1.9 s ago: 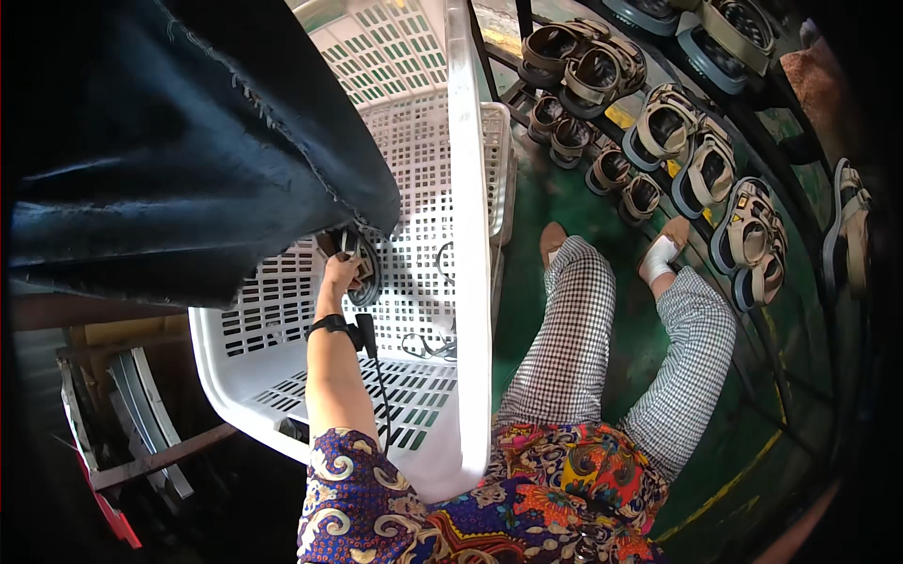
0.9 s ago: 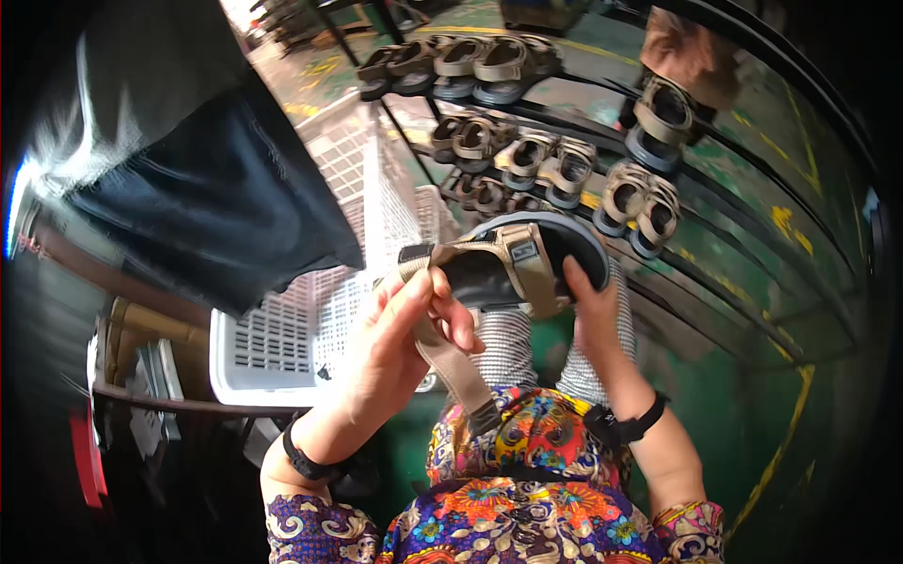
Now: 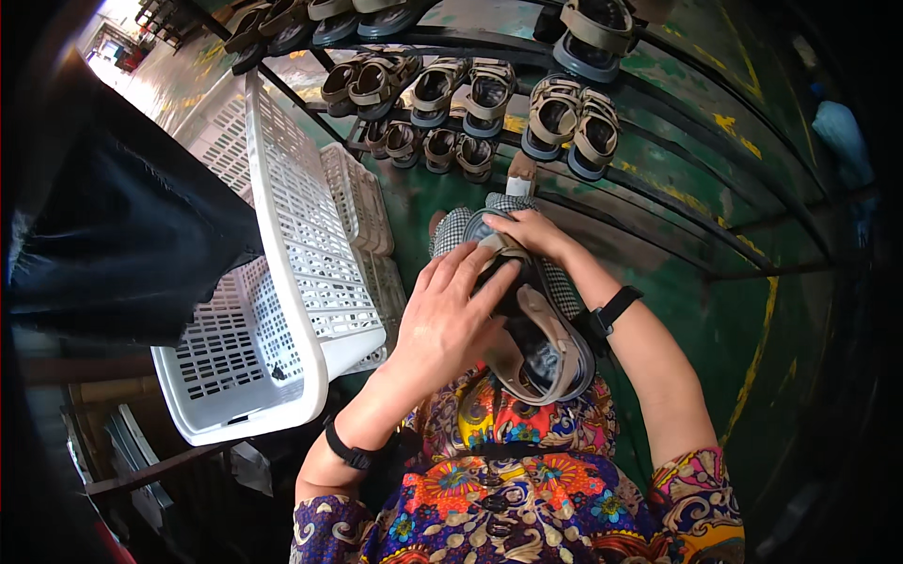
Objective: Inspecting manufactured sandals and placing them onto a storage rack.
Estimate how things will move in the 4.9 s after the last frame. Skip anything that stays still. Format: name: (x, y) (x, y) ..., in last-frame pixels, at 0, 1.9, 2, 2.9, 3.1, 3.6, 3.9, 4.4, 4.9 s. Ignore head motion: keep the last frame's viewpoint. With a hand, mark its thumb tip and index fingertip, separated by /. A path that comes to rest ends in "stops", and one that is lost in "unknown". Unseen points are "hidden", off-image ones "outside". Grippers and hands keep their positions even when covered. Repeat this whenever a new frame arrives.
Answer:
beige strap sandal with grey-black sole: (531, 313) (502, 303) (502, 304) (498, 304) (485, 311) (501, 304) (510, 301) (429, 293) (400, 302)
left hand: (484, 320)/(504, 277) (485, 309)/(495, 293) (489, 310)/(501, 295) (528, 312)/(522, 267) (501, 278)/(501, 261) (471, 321)/(476, 298) (479, 346)/(468, 292) (469, 299)/(482, 287) (436, 314)/(452, 298)
right hand: (487, 218)/(501, 238) (533, 312)/(526, 282) (532, 311)/(525, 281) (573, 240)/(572, 221) (501, 266)/(493, 245) (577, 289)/(573, 272) (567, 352)/(571, 324) (486, 424)/(468, 404) (449, 429)/(432, 421)

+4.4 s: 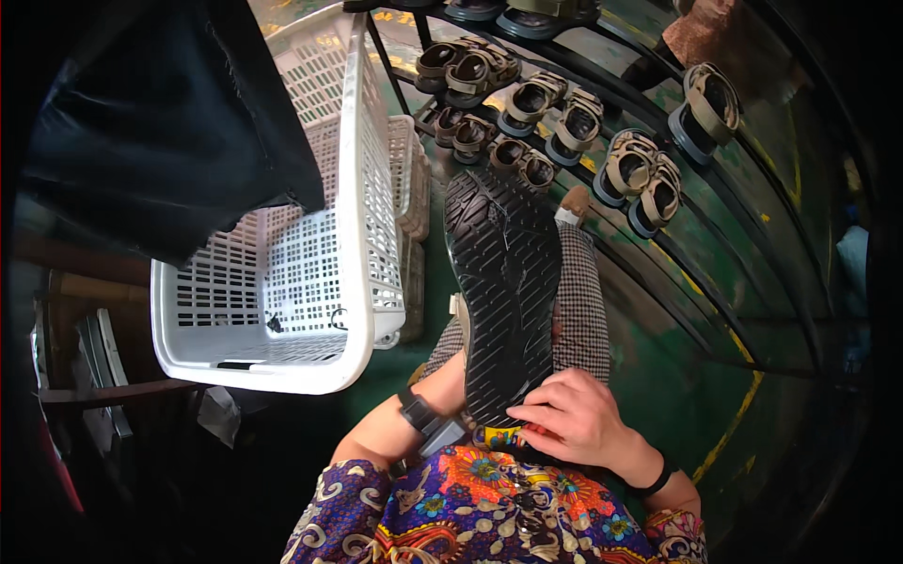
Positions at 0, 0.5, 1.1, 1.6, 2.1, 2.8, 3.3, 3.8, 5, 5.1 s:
beige strap sandal with grey-black sole: (502, 293) (480, 294) (555, 247) hidden hidden hidden hidden hidden hidden hidden
left hand: (521, 309)/(536, 301) (494, 314)/(511, 304) (518, 268)/(511, 236) (635, 365)/(645, 355) (632, 372)/(634, 367) (629, 352)/(636, 352) (629, 362)/(635, 357) (635, 381)/(643, 369) (534, 282)/(543, 265) (524, 282)/(532, 267)
right hand: (527, 430)/(520, 407) (496, 429)/(486, 417) (589, 341)/(613, 306) unknown

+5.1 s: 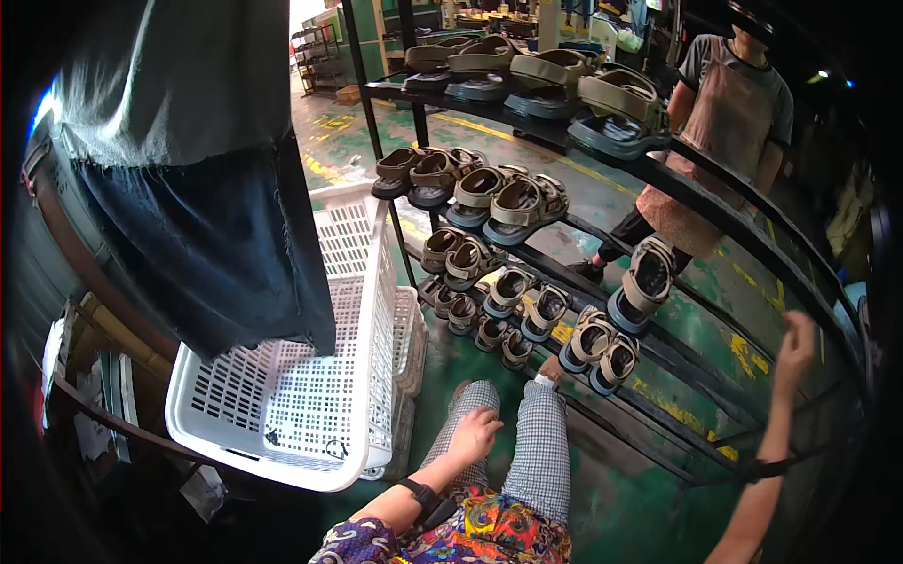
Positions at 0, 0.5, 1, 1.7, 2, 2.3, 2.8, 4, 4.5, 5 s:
left hand: (494, 435)/(502, 423) (469, 418)/(469, 398) (468, 415)/(467, 395) (475, 414)/(474, 394) (478, 415)/(477, 394) (479, 418)/(479, 397) (479, 422)/(479, 402) (475, 421)/(477, 403) (472, 421)/(477, 404) (575, 551)/(632, 548)
right hand: (793, 335)/(790, 319) (709, 354)/(707, 361) (703, 358)/(702, 361) (710, 356)/(709, 362) (716, 353)/(714, 357) (717, 350)/(715, 354) (718, 349)/(717, 352) (714, 352)/(711, 356) (715, 352)/(712, 355) (718, 348)/(717, 351)

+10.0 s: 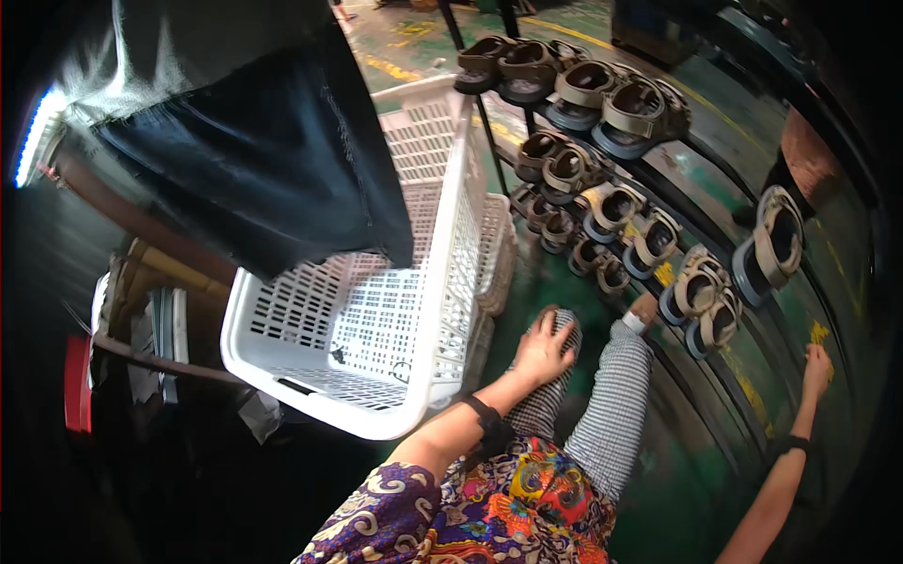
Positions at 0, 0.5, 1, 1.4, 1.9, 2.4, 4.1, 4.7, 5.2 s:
left hand: (571, 352)/(570, 320) (565, 352)/(565, 322) (559, 353)/(560, 324) (569, 373)/(595, 348) (583, 561)/(627, 534) outside (562, 371)/(569, 342) (564, 372)/(575, 349) unknown

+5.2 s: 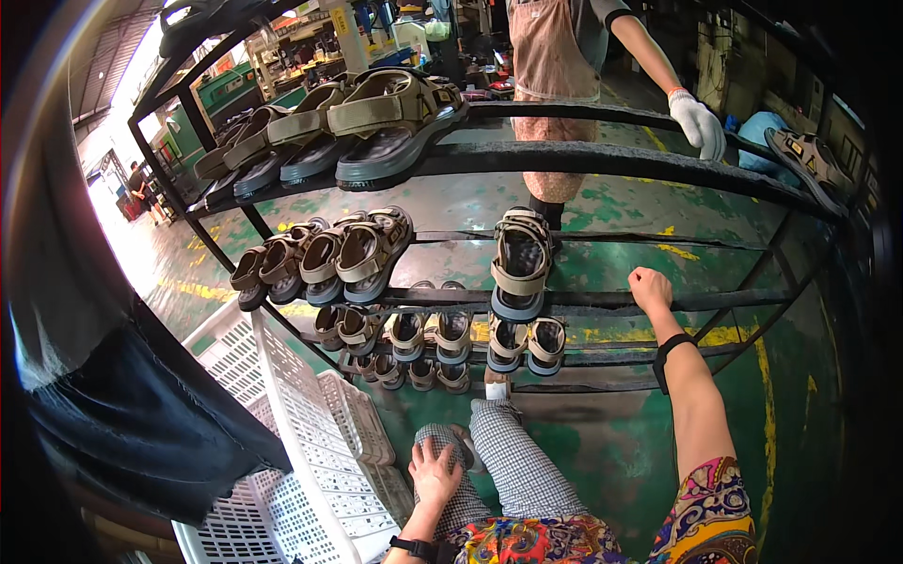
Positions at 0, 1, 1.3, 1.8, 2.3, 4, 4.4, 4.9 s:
right hand: (636, 274)/(635, 280) (633, 277)/(631, 265) (595, 229)/(589, 190) (606, 269)/(610, 268) (613, 283)/(617, 292) stops

